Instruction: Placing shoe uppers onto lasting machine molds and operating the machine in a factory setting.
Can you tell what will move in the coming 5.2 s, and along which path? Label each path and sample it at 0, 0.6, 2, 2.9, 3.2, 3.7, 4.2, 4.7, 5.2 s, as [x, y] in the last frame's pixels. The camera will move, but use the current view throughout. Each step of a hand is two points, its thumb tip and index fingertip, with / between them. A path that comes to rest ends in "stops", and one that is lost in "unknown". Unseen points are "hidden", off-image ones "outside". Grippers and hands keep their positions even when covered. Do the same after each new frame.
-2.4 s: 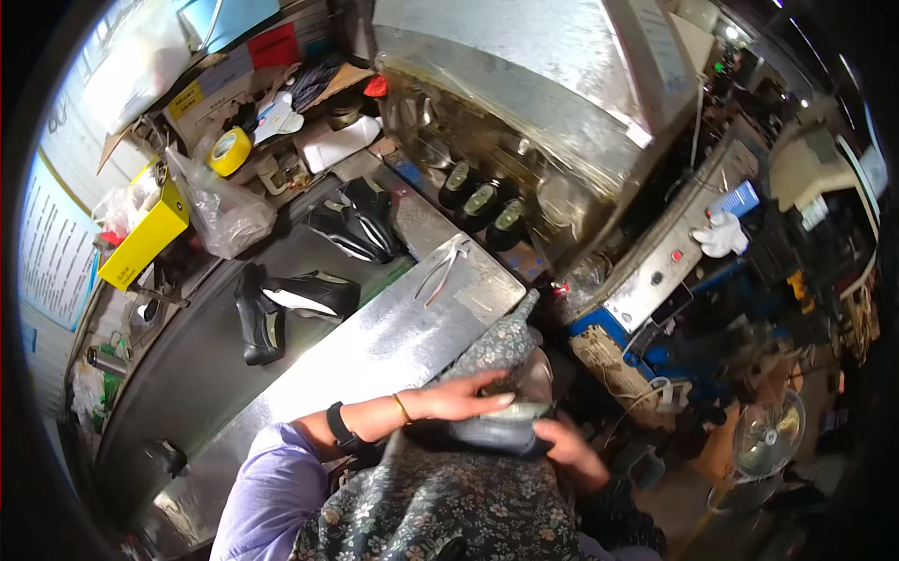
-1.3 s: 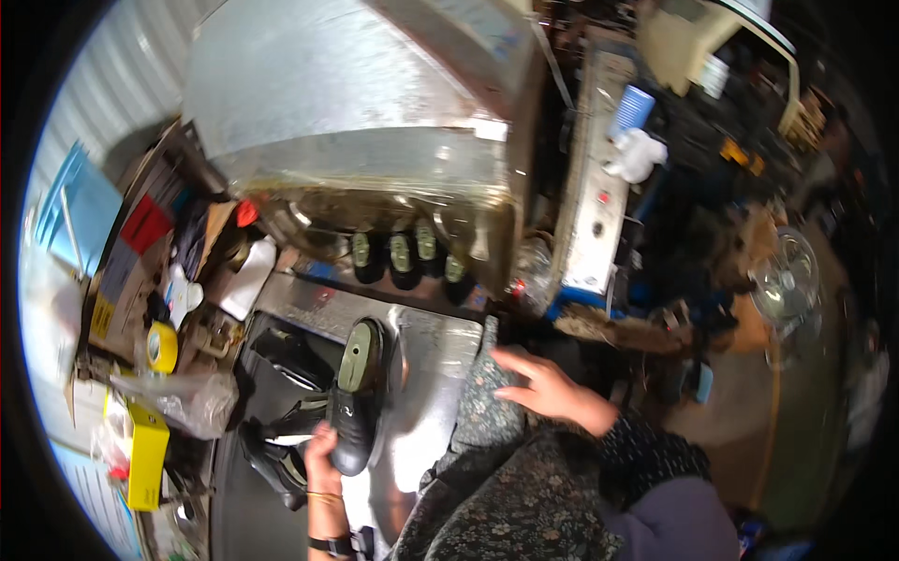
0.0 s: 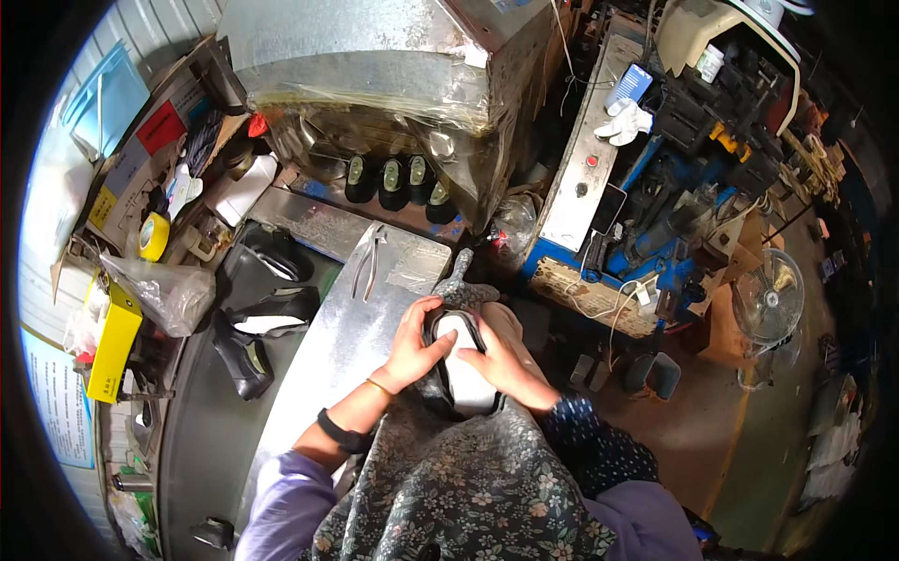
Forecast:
black shoe upper on last with white insole: [464, 362] [449, 360] [437, 337] [744, 190] [747, 191] [746, 192] [729, 192] [742, 171] [749, 146]
black shoe upper on last with white insole: [277, 313] [277, 313] [277, 313] [277, 313] [277, 313] [277, 313] [277, 313] [277, 313] [291, 273]
left hand: [452, 338]/[440, 304] [440, 331]/[436, 304] [407, 322]/[423, 321] [423, 368]/[429, 364] [445, 379]/[449, 374] [451, 381]/[457, 375] [417, 327]/[420, 324] [329, 298]/[325, 276] [329, 267]/[329, 258]
right hand: [465, 342]/[470, 315] [491, 331]/[456, 351] [462, 335]/[457, 322] [723, 226]/[740, 198] [716, 228]/[733, 194] [699, 226]/[722, 197] [706, 222]/[724, 190] [699, 209]/[717, 182] [714, 175]/[726, 157]

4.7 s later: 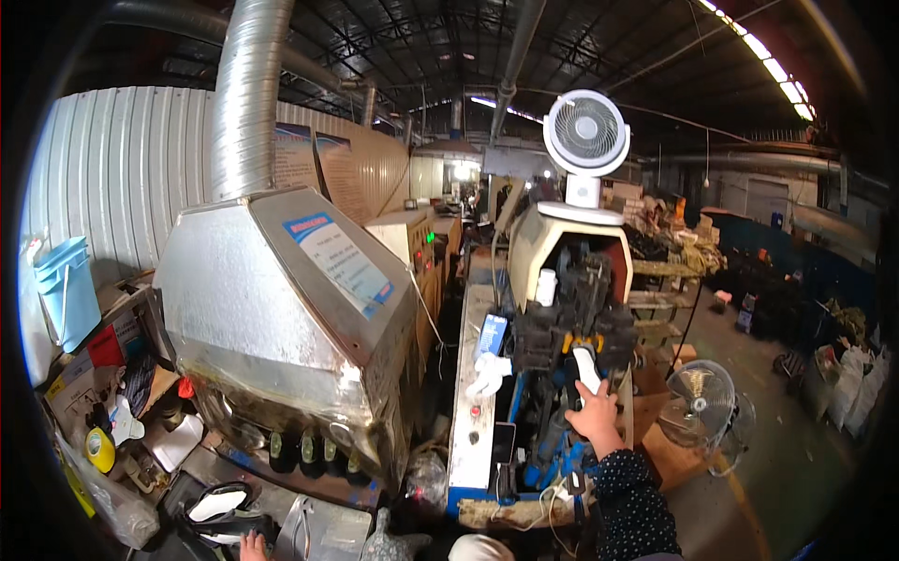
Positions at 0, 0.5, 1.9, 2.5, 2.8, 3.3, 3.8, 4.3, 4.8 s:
black shoe upper on last with white insole: [584, 376] [579, 358] [593, 376] stops
black shoe upper on last with white insole: [232, 532] [234, 529] outside outside outside outside outside outside outside
left hand: [271, 553]/[264, 535] [266, 528]/[264, 520] [362, 544]/[375, 546] outside/[359, 551] outside/[365, 559] [373, 555]/[371, 548] outside outside outside
right hand: [570, 414]/[580, 384] [571, 384]/[577, 362] outside/[373, 554] outside outside/[425, 557] outside/[406, 547] outside outside [539, 444]/[545, 428]

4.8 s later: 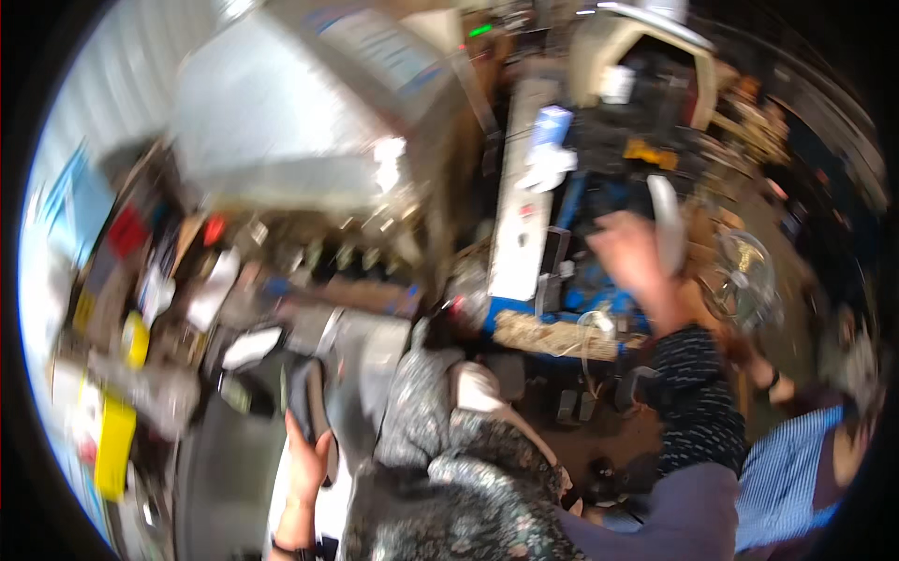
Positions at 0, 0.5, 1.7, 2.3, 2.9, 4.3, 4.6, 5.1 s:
black shoe upper on last with white insole: [660, 227] [599, 249] [294, 263] stops
black shoe upper on last with white insole: [308, 404] [333, 420] [333, 420] [329, 414] [569, 239] [646, 193] [642, 184] [632, 215]
black shoe upper on last with white insole: [244, 394] [244, 394] [244, 394] [244, 394] [244, 394] [244, 394] [241, 372] [276, 434]
left hand: [330, 438]/[300, 414] [387, 423]/[395, 413] [297, 285]/[287, 267] [328, 413]/[307, 398] [405, 438]/[405, 414] [297, 378]/[275, 377] [265, 355]/[254, 385] [251, 437]/[265, 429]
right hand: [597, 256]/[605, 239] [599, 305]/[617, 257] [405, 425]/[396, 418] [392, 421]/[390, 416] [582, 304]/[596, 253] [649, 204]/[656, 181] [653, 196]/[662, 175] [336, 451]/[304, 431]

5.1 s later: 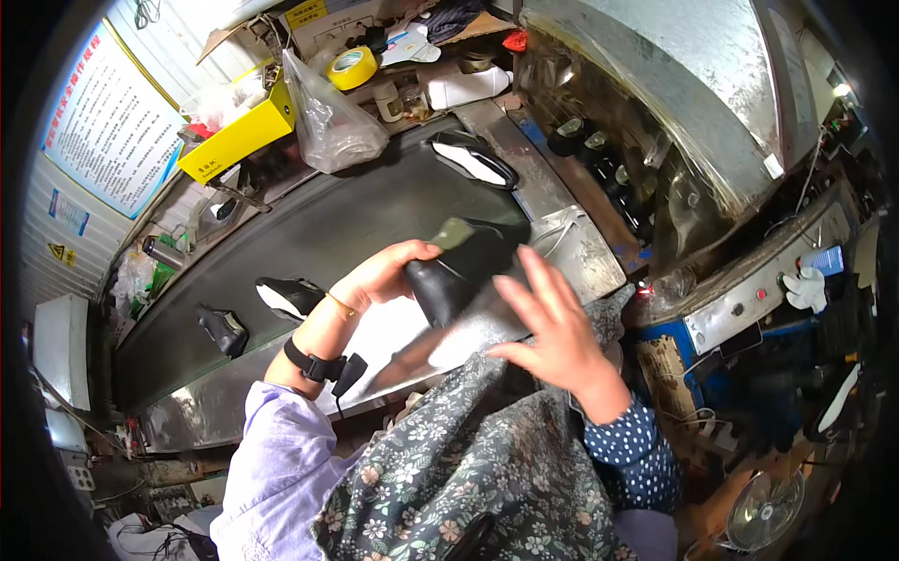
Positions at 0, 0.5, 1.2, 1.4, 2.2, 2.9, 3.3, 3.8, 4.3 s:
black shoe upper on last with white insole: [834, 398] [834, 398] [834, 398] [834, 398] [834, 398] [834, 398] [832, 415] [615, 312] [584, 391]
black shoe upper on last with white insole: [461, 266] [584, 381] [579, 376] [577, 369] [574, 353] [553, 322] [532, 298] [543, 294] [517, 274]
left hand: [430, 246]/[447, 250] [607, 306]/[608, 322] [596, 331]/[597, 305] [598, 329]/[597, 306] [572, 330]/[562, 318] [524, 328]/[521, 325] [526, 346]/[534, 323] [616, 259]/[639, 273] [518, 300]/[511, 264]
right hand: [511, 338]/[510, 298] [601, 346]/[616, 332] [610, 368]/[593, 362] [590, 354]/[586, 362] [579, 348]/[598, 345] [724, 355]/[733, 342] [791, 418]/[821, 417] [656, 395]/[686, 337] [643, 426]/[622, 405]

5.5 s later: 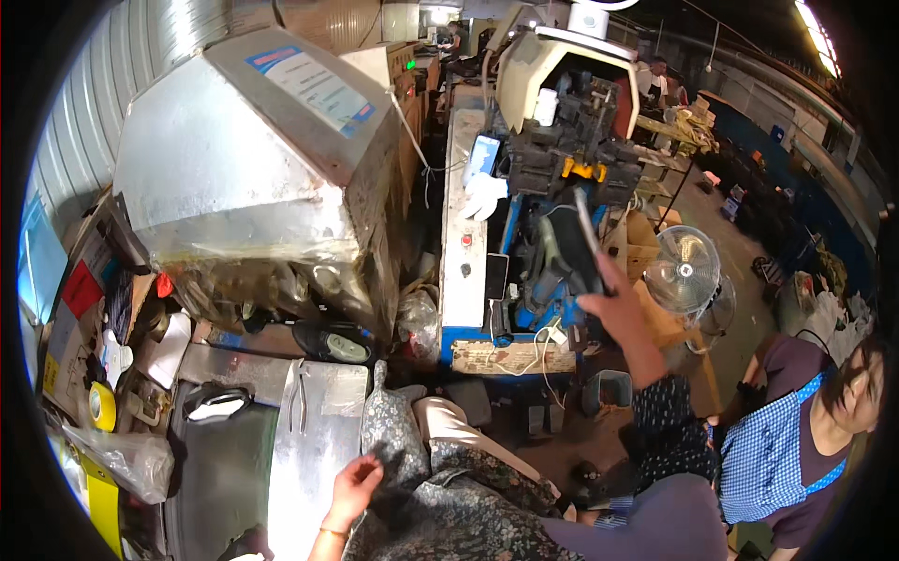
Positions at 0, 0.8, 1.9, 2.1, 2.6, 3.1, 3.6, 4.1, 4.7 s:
black shoe upper on last with white insole: [573, 250] [594, 221] [585, 184] [586, 182] [590, 183] [594, 182] [597, 183] [592, 185] [597, 217]
left hand: [382, 473]/[376, 458] [417, 468]/[413, 459] [451, 433]/[448, 438] [452, 428]/[452, 435] [455, 423]/[458, 430] [447, 425]/[446, 437] [443, 426]/[439, 428] [439, 433]/[439, 438] [439, 433]/[441, 435]
right hand: [584, 303]/[593, 257] [575, 264]/[586, 229] [566, 221]/[581, 191] [567, 219]/[582, 189] [565, 221]/[581, 188] [573, 210]/[584, 184] [571, 209]/[584, 183] [580, 208]/[591, 184] [581, 265]/[600, 224]

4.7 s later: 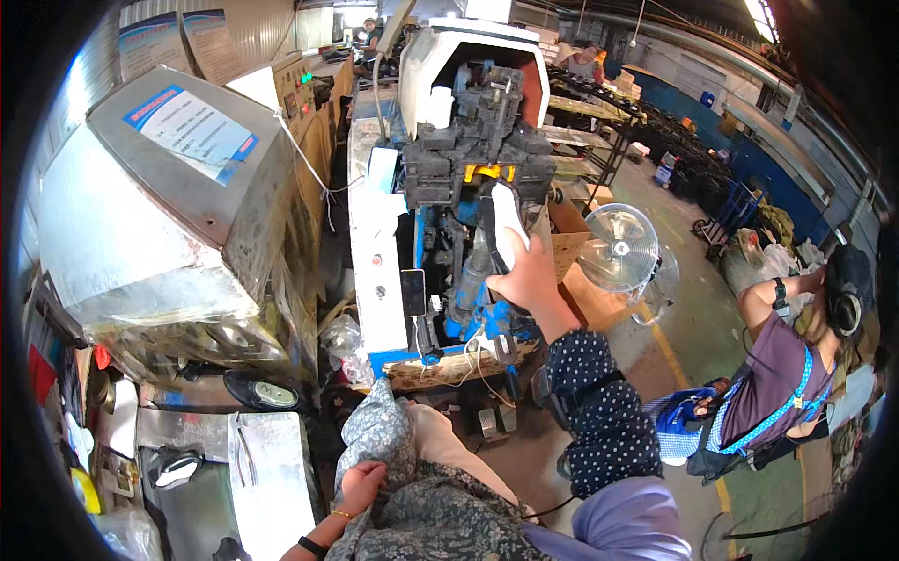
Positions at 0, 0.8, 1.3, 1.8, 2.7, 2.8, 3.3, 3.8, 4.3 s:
black shoe upper on last with white insole: [263, 391] [263, 391] [251, 381] [243, 388] stops
black shoe upper on last with white insole: [504, 224] [263, 507] [196, 392] stops
black shoe upper on last with white insole: [174, 467] [174, 467] [174, 467] [222, 477] [471, 463] [466, 461] [366, 493] [341, 480] [356, 489]
left hand: [383, 468]/[386, 469] [242, 530]/[255, 519] [227, 410]/[199, 387] [187, 476]/[197, 478] [449, 493]/[442, 442] [446, 495]/[439, 443] [370, 491]/[334, 443] [309, 476]/[286, 451] [324, 477]/[312, 459]
right hand: [495, 278]/[510, 230] [323, 473]/[284, 448] [257, 377]/[259, 357] [412, 461]/[412, 454] [530, 465]/[550, 423] [524, 458]/[542, 420] [360, 480]/[349, 469] [353, 461]/[358, 465] [352, 477]/[365, 479]

